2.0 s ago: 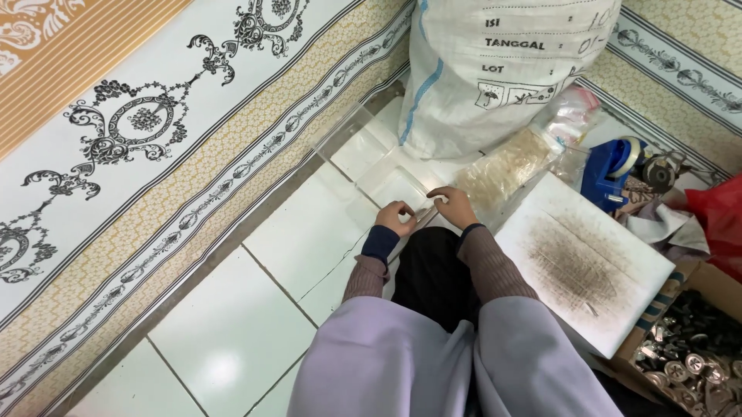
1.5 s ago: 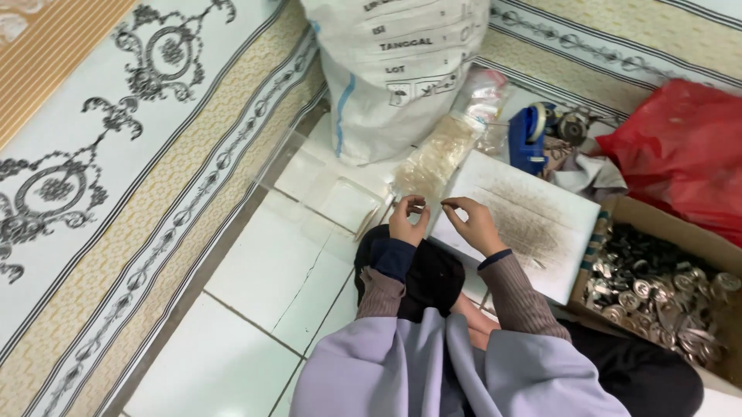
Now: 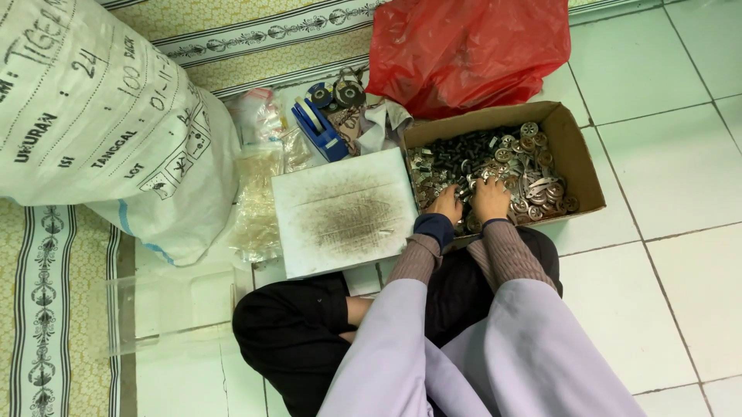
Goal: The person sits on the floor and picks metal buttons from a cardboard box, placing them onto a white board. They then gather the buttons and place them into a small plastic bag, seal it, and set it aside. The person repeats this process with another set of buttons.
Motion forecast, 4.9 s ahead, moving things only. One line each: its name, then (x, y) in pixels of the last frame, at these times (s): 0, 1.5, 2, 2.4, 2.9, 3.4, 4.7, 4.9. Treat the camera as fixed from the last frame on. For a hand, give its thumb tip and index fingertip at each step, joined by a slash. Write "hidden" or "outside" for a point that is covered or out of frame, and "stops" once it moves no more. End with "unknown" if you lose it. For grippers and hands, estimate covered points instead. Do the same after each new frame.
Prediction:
left hand: (458, 199)/(457, 186) (341, 232)/(339, 226) (373, 210)/(369, 200) (473, 205)/(473, 193) (467, 218)/(468, 207) (468, 214)/(466, 201) (351, 240)/(344, 237) (352, 242)/(345, 239)
right hand: (476, 194)/(481, 186) (350, 236)/(349, 220) (388, 215)/(385, 204) (486, 201)/(490, 195) (476, 214)/(484, 197) (479, 209)/(482, 197) (354, 240)/(353, 231) (357, 239)/(358, 229)

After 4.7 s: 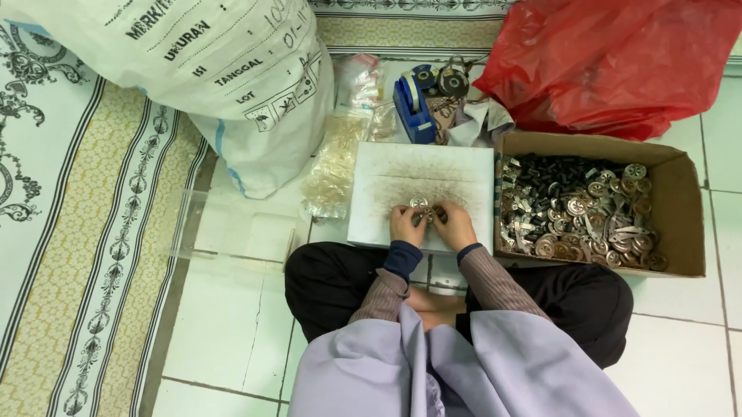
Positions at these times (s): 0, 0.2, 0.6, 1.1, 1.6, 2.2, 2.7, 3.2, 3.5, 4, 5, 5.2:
round metal button stack: hidden hidden hidden hidden hidden (551, 207) (549, 200) (554, 199) (558, 196) (501, 214) (432, 195) (431, 194)
left hand: (424, 216)/(419, 211) (426, 218)/(420, 213) (493, 205)/(490, 198) (546, 231)/(546, 224) (549, 226)/(549, 225) (555, 208)/(547, 204) (546, 198)/(542, 194) (554, 200)/(550, 197) (558, 196)/(563, 191) (498, 223)/(500, 204) (427, 197)/(425, 191) (426, 198)/(422, 186)
right hand: (432, 215)/(433, 207) (433, 217)/(437, 207) (524, 192)/(527, 186) (556, 229)/(556, 223) (559, 231)/(554, 226) (560, 208)/(559, 197) (579, 203)/(587, 194) (562, 197)/(568, 192) (572, 198)/(569, 187) (512, 214)/(517, 202) (432, 196)/(437, 189) (434, 196)/(441, 186)

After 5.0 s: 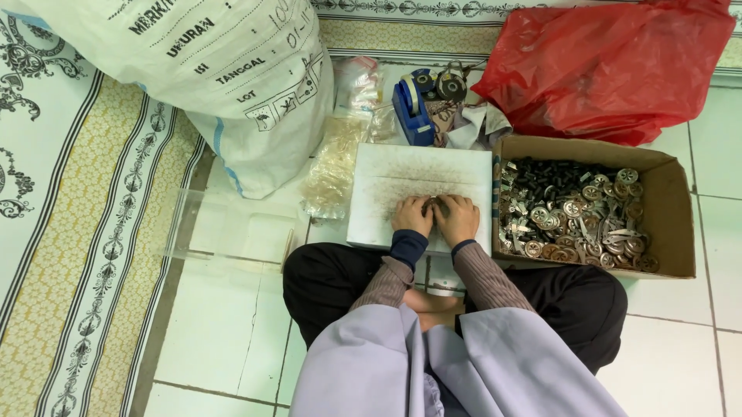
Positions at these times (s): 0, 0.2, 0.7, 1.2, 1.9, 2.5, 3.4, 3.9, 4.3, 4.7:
round metal button stack: hidden hidden hidden hidden (550, 201) (444, 216) (451, 205) stops
left hand: (429, 206)/(427, 199) (428, 206)/(424, 194) (529, 204)/(529, 193) (532, 215)/(533, 199) (543, 208)/(545, 199) (436, 218)/(430, 212) (551, 227)/(549, 206) (544, 226)/(541, 221) (561, 207)/(558, 200) (563, 207)/(557, 204)
right hand: (434, 205)/(439, 197) (436, 205)/(443, 194) (545, 199)/(550, 194) (542, 212)/(551, 200) (555, 201)/(555, 196) (452, 217)/(456, 208) (573, 221)/(576, 216) (552, 228)/(550, 222) (574, 208)/(580, 197) (577, 204)/(580, 197)

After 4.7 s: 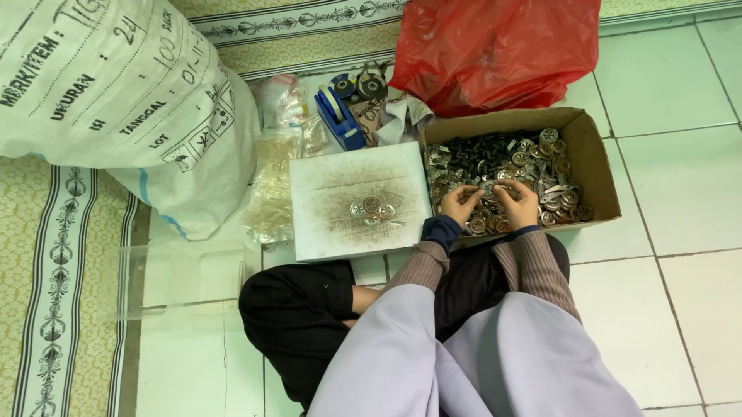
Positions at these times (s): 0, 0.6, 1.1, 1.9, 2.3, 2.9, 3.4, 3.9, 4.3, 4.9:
round metal button stack: (487, 186) (486, 187) (437, 206) (379, 224) stops
round metal button stack: hidden hidden hidden hidden hidden hidden (485, 183) (400, 224) (349, 222) (350, 222)
left hand: (484, 190)/(480, 189) (480, 190)/(478, 186) (434, 210)/(433, 207) (372, 228)/(374, 218) (483, 187)/(482, 172) (479, 201)/(473, 187) (480, 184)/(477, 178) (393, 227)/(389, 221) (341, 227)/(336, 224) (406, 193)/(403, 182)
right hand: (494, 186)/(496, 178) (494, 184)/(497, 177) (443, 209)/(443, 201) (408, 212)/(394, 206) (489, 172)/(490, 164) (483, 194)/(493, 183) (491, 179)/(496, 166) (402, 224)/(403, 217) (350, 227)/(351, 221) (436, 174)/(436, 168)

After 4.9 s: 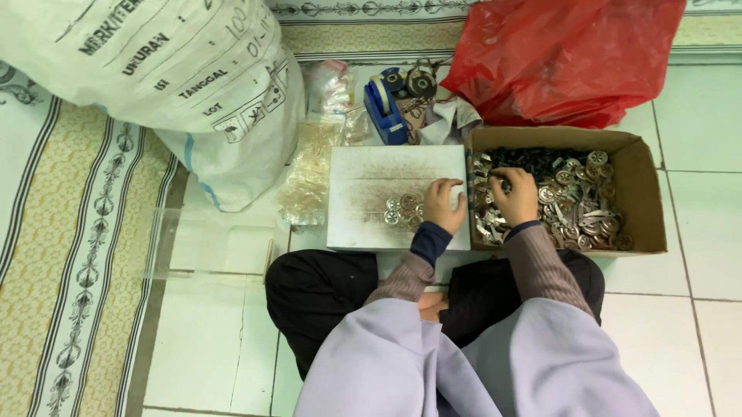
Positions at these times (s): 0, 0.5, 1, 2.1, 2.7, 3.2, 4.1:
round metal button stack: hidden hidden (516, 199) (390, 199) (379, 195) stops
left hand: (460, 192)/(459, 181) (514, 235)/(514, 224) (518, 202)/(517, 193) (383, 197)/(379, 192) (423, 185)/(422, 177) (533, 207)/(532, 187) (521, 201)/(523, 184)
right hand: (493, 178)/(494, 172) (519, 223)/(521, 217) (523, 194)/(524, 191) (391, 202)/(394, 196) (448, 176)/(450, 174) (538, 210)/(554, 196) (532, 191)/(533, 192)

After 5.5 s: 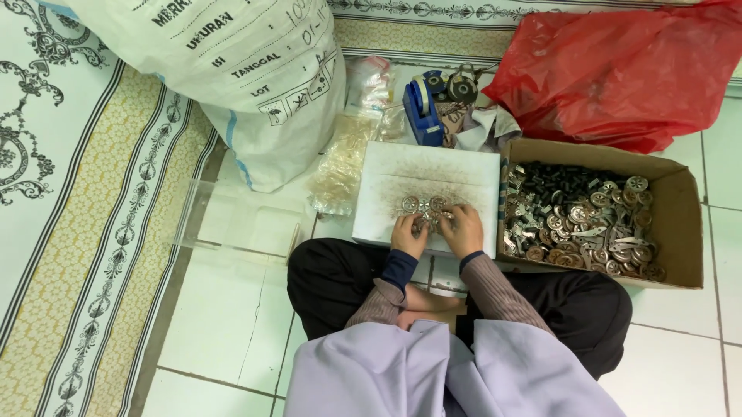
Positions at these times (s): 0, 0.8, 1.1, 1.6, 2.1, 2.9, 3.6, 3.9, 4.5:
round metal button stack: hidden hidden hidden (568, 204) (517, 219) (413, 215) stops
left hand: (426, 223)/(421, 217) (561, 229)/(556, 214) (554, 224)/(553, 210) (563, 213)/(561, 195) (513, 220)/(509, 214) (409, 215)/(403, 211) (576, 229)/(574, 207) (558, 236)/(553, 222) (560, 220)/(558, 208)
right hand: (441, 218)/(444, 211) (577, 214)/(576, 210) (560, 221)/(571, 207) (573, 204)/(574, 201) (526, 218)/(527, 213) (421, 215)/(425, 207) (584, 216)/(594, 207) (568, 225)/(582, 219) (574, 216)/(580, 211)

